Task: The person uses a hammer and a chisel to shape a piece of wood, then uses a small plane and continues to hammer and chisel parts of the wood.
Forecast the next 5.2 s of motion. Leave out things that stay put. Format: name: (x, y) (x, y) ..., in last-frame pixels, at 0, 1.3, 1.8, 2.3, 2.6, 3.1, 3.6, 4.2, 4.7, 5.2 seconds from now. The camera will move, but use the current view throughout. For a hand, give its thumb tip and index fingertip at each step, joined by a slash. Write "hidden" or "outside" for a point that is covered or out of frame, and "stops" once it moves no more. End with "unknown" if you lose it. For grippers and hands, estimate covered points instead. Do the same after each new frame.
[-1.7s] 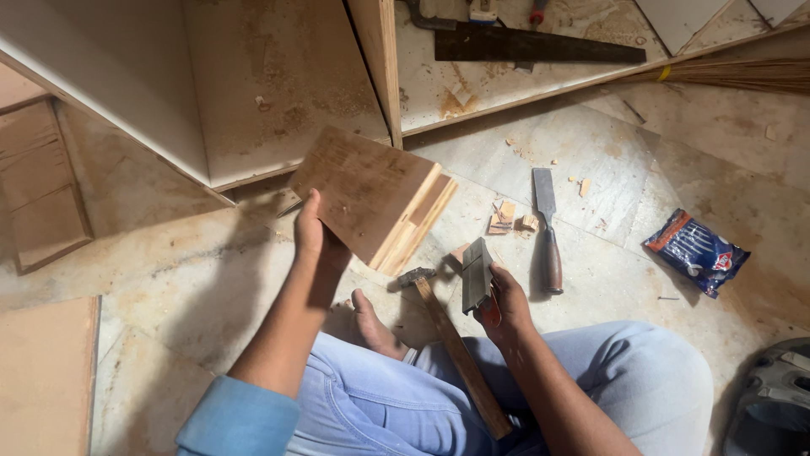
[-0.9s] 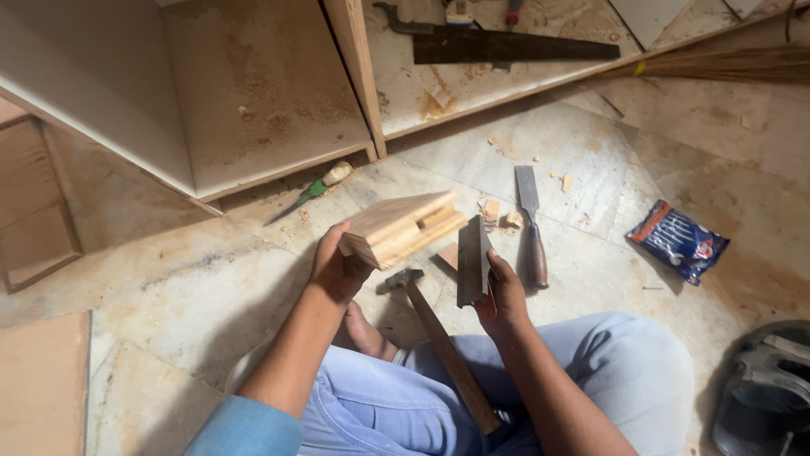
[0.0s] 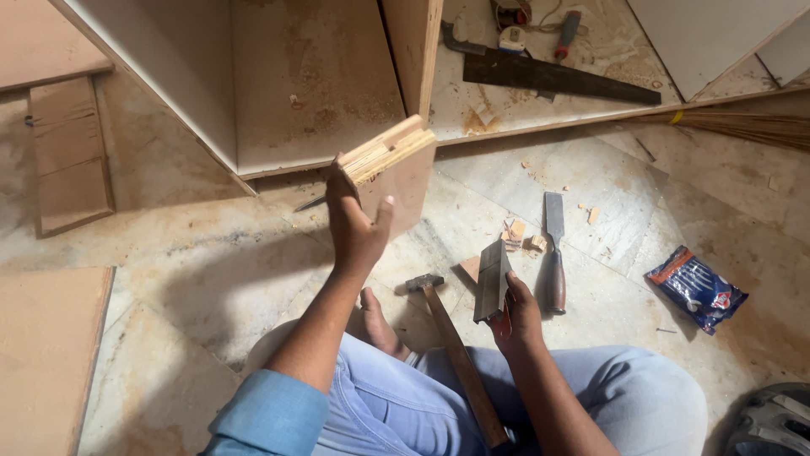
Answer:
notched plywood block: (392, 175) (389, 176) (399, 153) (387, 161) (385, 156) (386, 159) (385, 156) (385, 160) (387, 160) (391, 163)
small hand plane with red knob: (492, 282) (485, 288) (488, 263) (464, 150) (475, 174) (481, 181) (480, 181) (471, 151) (472, 159) (469, 159)
left hand: (385, 200)/(340, 164) (423, 177)/(422, 143) (439, 163)/(436, 128) (433, 152)/(418, 123) (424, 146)/(421, 121) (425, 149)/(421, 123) (424, 146)/(420, 120) (430, 146)/(423, 119) stops
right hand: (512, 276)/(493, 274) (503, 277)/(485, 280) (508, 253)/(493, 261) (468, 138)/(471, 147) (477, 156)/(480, 170) (482, 162)/(484, 175) (481, 161)/(483, 173) (476, 139)/(479, 155) (477, 142)/(481, 157) (470, 141)/(474, 148)

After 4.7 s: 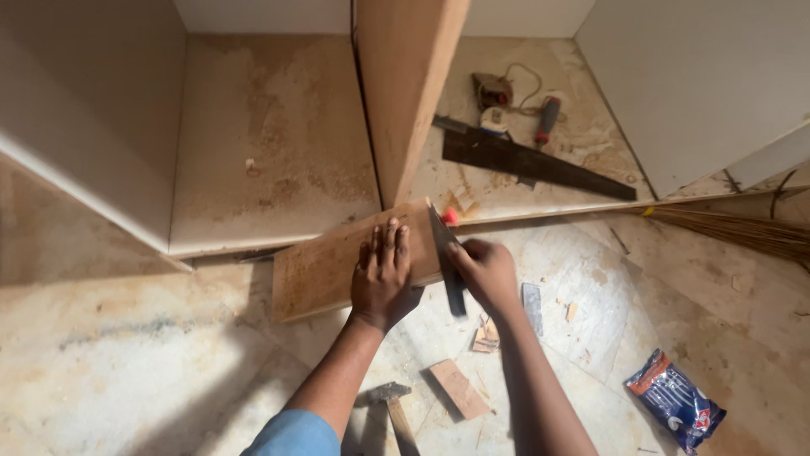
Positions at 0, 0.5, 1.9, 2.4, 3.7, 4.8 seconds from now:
notched plywood block: (352, 263) (355, 267) (357, 263) (354, 260) (322, 364) (311, 392)
small hand plane with red knob: (447, 258) (443, 261) (444, 256) (443, 245) (489, 362) (466, 376)
left hand: (396, 251)/(399, 225) (394, 248)/(393, 223) (393, 246)/(393, 222) (393, 243)/(394, 218) (370, 365)/(389, 310) (403, 377)/(393, 321)
right hand: (452, 243)/(456, 255) (443, 244)/(448, 246) (444, 248)/(450, 252) (443, 240)/(450, 246) (510, 355)/(494, 356) (487, 363)/(467, 367)

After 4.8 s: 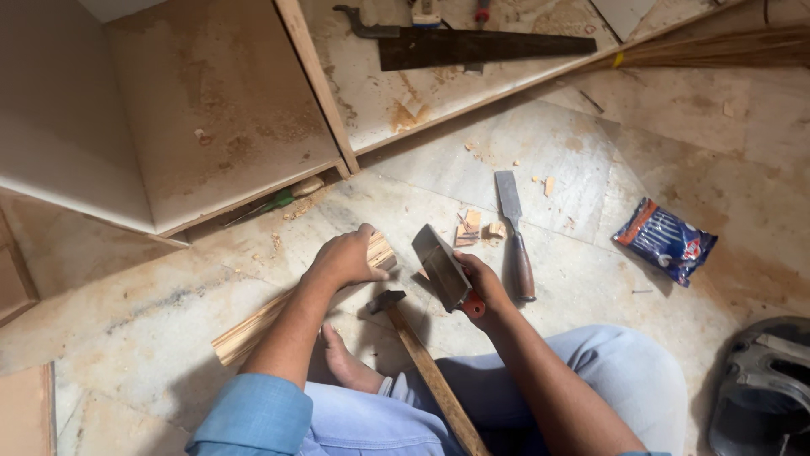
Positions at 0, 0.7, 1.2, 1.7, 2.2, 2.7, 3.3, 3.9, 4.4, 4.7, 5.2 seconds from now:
notched plywood block: (301, 301) (303, 292) (310, 304) (320, 304) (316, 305) (322, 301) (322, 298) (320, 300) (312, 301) stops
small hand plane with red knob: (443, 269) (418, 288) (420, 289) (417, 288) (411, 278) (414, 267) (419, 259) (425, 295) (416, 290) (416, 300) (410, 279)
left hand: (384, 278)/(369, 231) (379, 281)/(354, 244) (367, 265)/(356, 243) (367, 247)/(362, 247) (361, 227)/(349, 258) (364, 223)/(357, 256) (374, 230)/(365, 258) (368, 226)/(363, 258) (365, 229)/(358, 255) (364, 225)/(357, 253) (365, 234)/(356, 260)
right hand: (460, 252)/(444, 262) (423, 272)/(419, 286) (427, 274)/(422, 289) (425, 280)/(420, 289) (415, 271)/(421, 280) (419, 266)/(427, 280) (426, 261)/(425, 275) (427, 281)/(428, 295) (421, 272)/(426, 289) (420, 285)/(426, 300) (417, 268)/(423, 284)

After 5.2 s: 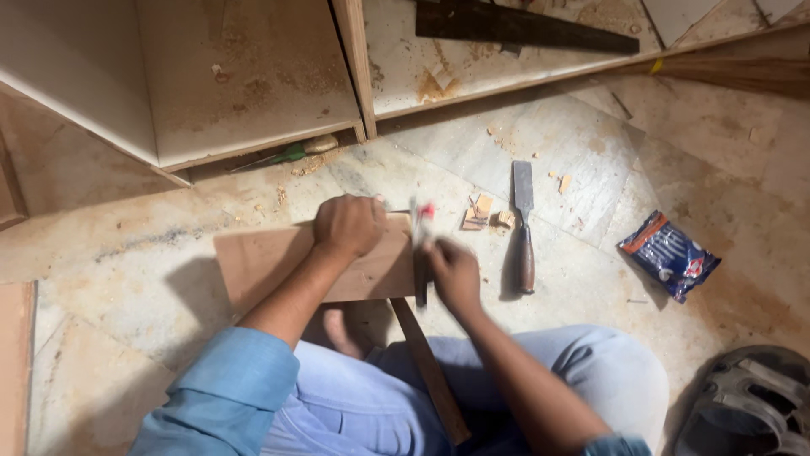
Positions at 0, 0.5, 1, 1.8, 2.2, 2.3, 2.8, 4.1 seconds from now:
notched plywood block: (319, 263) (315, 262) (316, 254) (319, 248) (332, 251) (344, 240) (364, 201) (310, 199)
small hand plane with red knob: (421, 251) (413, 230) (415, 259) (419, 258) (441, 228) (453, 228) (460, 238) (444, 256)
left hand: (381, 198)/(367, 224) (375, 194)/(362, 217) (373, 191)/(361, 215) (380, 196)/(366, 218) (392, 197)/(376, 220) (388, 185)/(379, 203) (309, 184)/(324, 158) (272, 151)/(304, 127)
right hand: (431, 240)/(433, 257) (420, 231)/(426, 244) (421, 250)/(427, 262) (423, 248)/(431, 265) (455, 213)/(445, 220) (469, 220)/(452, 221) (484, 223)/(459, 227) (455, 239)/(440, 246)

